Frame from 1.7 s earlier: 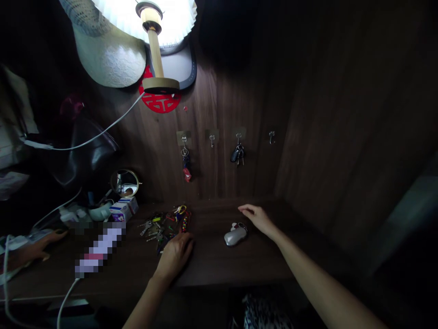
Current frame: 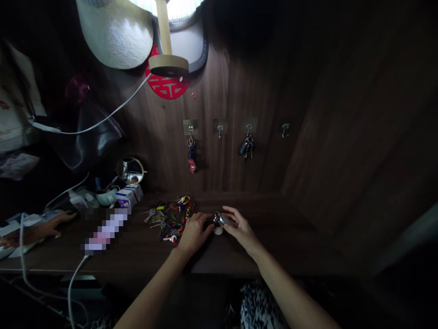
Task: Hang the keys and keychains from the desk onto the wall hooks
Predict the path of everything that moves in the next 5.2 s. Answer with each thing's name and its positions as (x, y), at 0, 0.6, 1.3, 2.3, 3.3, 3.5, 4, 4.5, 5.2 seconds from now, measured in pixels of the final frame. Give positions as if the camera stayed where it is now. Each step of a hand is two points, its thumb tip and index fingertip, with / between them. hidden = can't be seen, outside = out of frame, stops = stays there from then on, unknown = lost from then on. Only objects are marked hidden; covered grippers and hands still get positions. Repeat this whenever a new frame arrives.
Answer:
silver key fob with white charm: (220, 223) (220, 221) (232, 234) (243, 196) (249, 150) (249, 150) (246, 152) stops
left hand: (211, 225)/(214, 218) (212, 210)/(214, 213) (226, 212)/(228, 215) (187, 230)/(190, 227) (188, 232)/(193, 231) (189, 232)/(193, 231) (189, 232)/(193, 232) (188, 233)/(193, 233) (188, 231)/(190, 221)
right hand: (223, 225)/(223, 208) (227, 221)/(222, 212) (229, 216)/(227, 220) (252, 179)/(249, 182) (255, 134)/(252, 138) (253, 135)/(251, 139) (252, 141)/(252, 140) (249, 160)/(250, 155) (227, 205)/(224, 200)

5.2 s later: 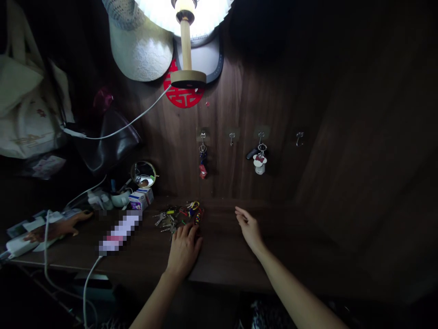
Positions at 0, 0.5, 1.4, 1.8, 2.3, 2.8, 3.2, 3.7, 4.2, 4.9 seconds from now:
multicolored beaded cord keychain: (198, 218) (215, 231) (228, 238) (230, 220) (226, 221) (240, 225) (238, 222) (235, 219) (231, 215) (238, 169)
silver key with red lanyard: hidden hidden (227, 251) hidden hidden hidden hidden hidden hidden (243, 233)
key with reddish-brown strap: hidden (213, 217) (223, 219) (229, 210) (224, 211) (228, 210) stops
left hand: (199, 237)/(200, 228) (212, 251)/(219, 238) (213, 221)/(214, 221) (200, 213)/(202, 217) (199, 213)/(200, 213) (196, 213)/(198, 212) (217, 235)/(218, 229) (210, 224)/(211, 227) (203, 215)/(203, 219) (209, 222)/(210, 220)
right hand: (238, 213)/(235, 207) (221, 229)/(212, 224) (231, 222)/(229, 224) (237, 218)/(235, 213) (235, 218)/(227, 210) (219, 227)/(211, 227) (220, 221)/(217, 223) (218, 223)/(216, 220) (228, 215)/(225, 211) (234, 162)/(235, 160)

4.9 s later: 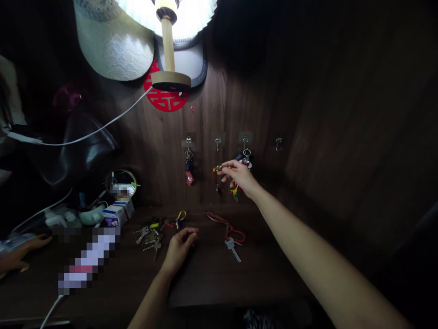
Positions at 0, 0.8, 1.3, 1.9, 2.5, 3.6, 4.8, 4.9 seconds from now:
multicolored beaded cord keychain: (226, 175) (222, 162) (221, 168) (217, 169) stops
silver key with red lanyard: (233, 242) (233, 242) (233, 242) (233, 242) (234, 242) (205, 229) (199, 230) (200, 230)
left hand: (198, 234)/(198, 232) (197, 231)/(198, 232) (197, 231)/(197, 232) (198, 233)/(197, 233) (199, 236)/(200, 235) (203, 240)/(203, 237) (197, 240)/(193, 221) (197, 240)/(193, 222)
right hand: (222, 169)/(222, 166) (226, 156)/(227, 154) (225, 177)/(224, 175) (229, 207)/(227, 204) (237, 228)/(236, 227) (212, 219)/(213, 221) (213, 224)/(214, 225) (213, 223)/(214, 225)

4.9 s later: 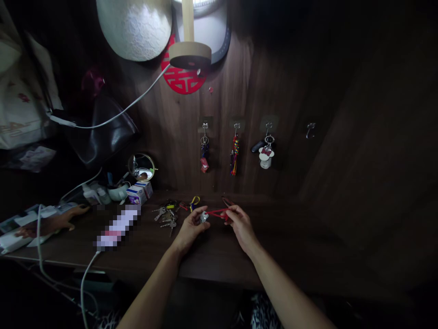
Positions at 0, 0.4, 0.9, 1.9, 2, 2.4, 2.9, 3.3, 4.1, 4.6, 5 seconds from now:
silver key with red lanyard: (214, 215) (217, 211) (230, 188) (235, 144) (235, 145) stops
key with yellow and blue loop: (194, 202) (194, 202) (194, 202) (194, 202) (194, 202) (194, 202) (194, 202) (194, 202) (194, 202) (194, 203) (208, 208)
small key with thin red string: (185, 207) (185, 207) (185, 207) (185, 207) (185, 207) (185, 207) (185, 207) (185, 207) (185, 207) (192, 210) (199, 214)
left hand: (211, 224)/(207, 207) (211, 220)/(211, 212) (212, 220)/(213, 217) (210, 217)/(211, 216) (210, 217)/(211, 216) (210, 217)/(211, 216) (210, 217)/(210, 216) (210, 218)/(210, 217) (208, 223)/(212, 222) (202, 218)/(195, 208) (210, 229)/(218, 222)
right hand: (227, 210)/(228, 212) (229, 201)/(229, 199) (233, 181)/(232, 176) (242, 134)/(235, 131) (242, 135)/(234, 132) (242, 142)/(234, 138) (244, 160)/(235, 152) (245, 189)/(238, 183) (242, 215)/(235, 209) (241, 216)/(234, 214) (241, 216)/(231, 211)

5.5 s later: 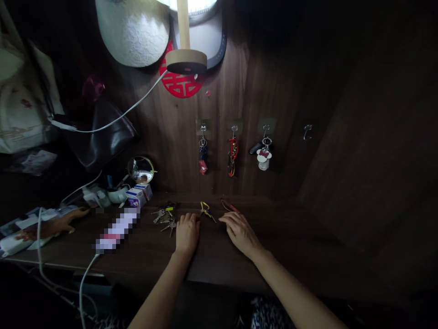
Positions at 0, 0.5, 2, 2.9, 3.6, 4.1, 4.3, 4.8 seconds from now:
small key with thin red string: (198, 218) (210, 232) (214, 224) (216, 228) stops
left hand: (198, 222)/(199, 220) (210, 224)/(212, 227) (215, 226)/(216, 234) (215, 228)/(217, 237) stops
right hand: (229, 225)/(218, 221) (221, 227)/(214, 220) (220, 225)/(214, 223) (220, 224)/(218, 228) (219, 226)/(214, 226) (222, 225)/(218, 226) (220, 226)/(217, 229) (220, 227)/(218, 230)

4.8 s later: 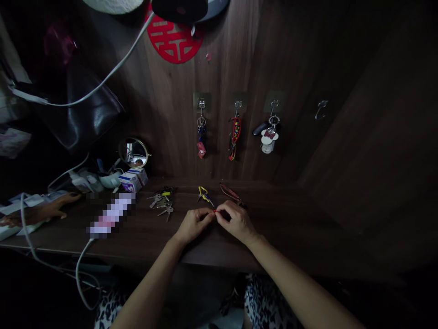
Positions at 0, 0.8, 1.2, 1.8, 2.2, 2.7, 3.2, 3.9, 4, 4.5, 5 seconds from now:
left hand: (214, 215)/(216, 220) (213, 210)/(215, 216) (213, 211)/(214, 213) (211, 209)/(212, 216) (209, 207)/(209, 215) (212, 209)/(211, 216) (210, 208)/(210, 214) (209, 209)/(213, 211) (210, 208)/(214, 209) (208, 207)/(206, 210) (208, 206)/(205, 208)
right hand: (219, 212)/(217, 215) (224, 208)/(222, 211) (221, 206)/(217, 207) (217, 210)/(216, 213) (219, 211)/(216, 209) (213, 213)/(212, 203) (218, 209)/(210, 205) (221, 206)/(219, 211) (217, 212)/(215, 218) (216, 210)/(211, 212) (220, 208)/(214, 203)

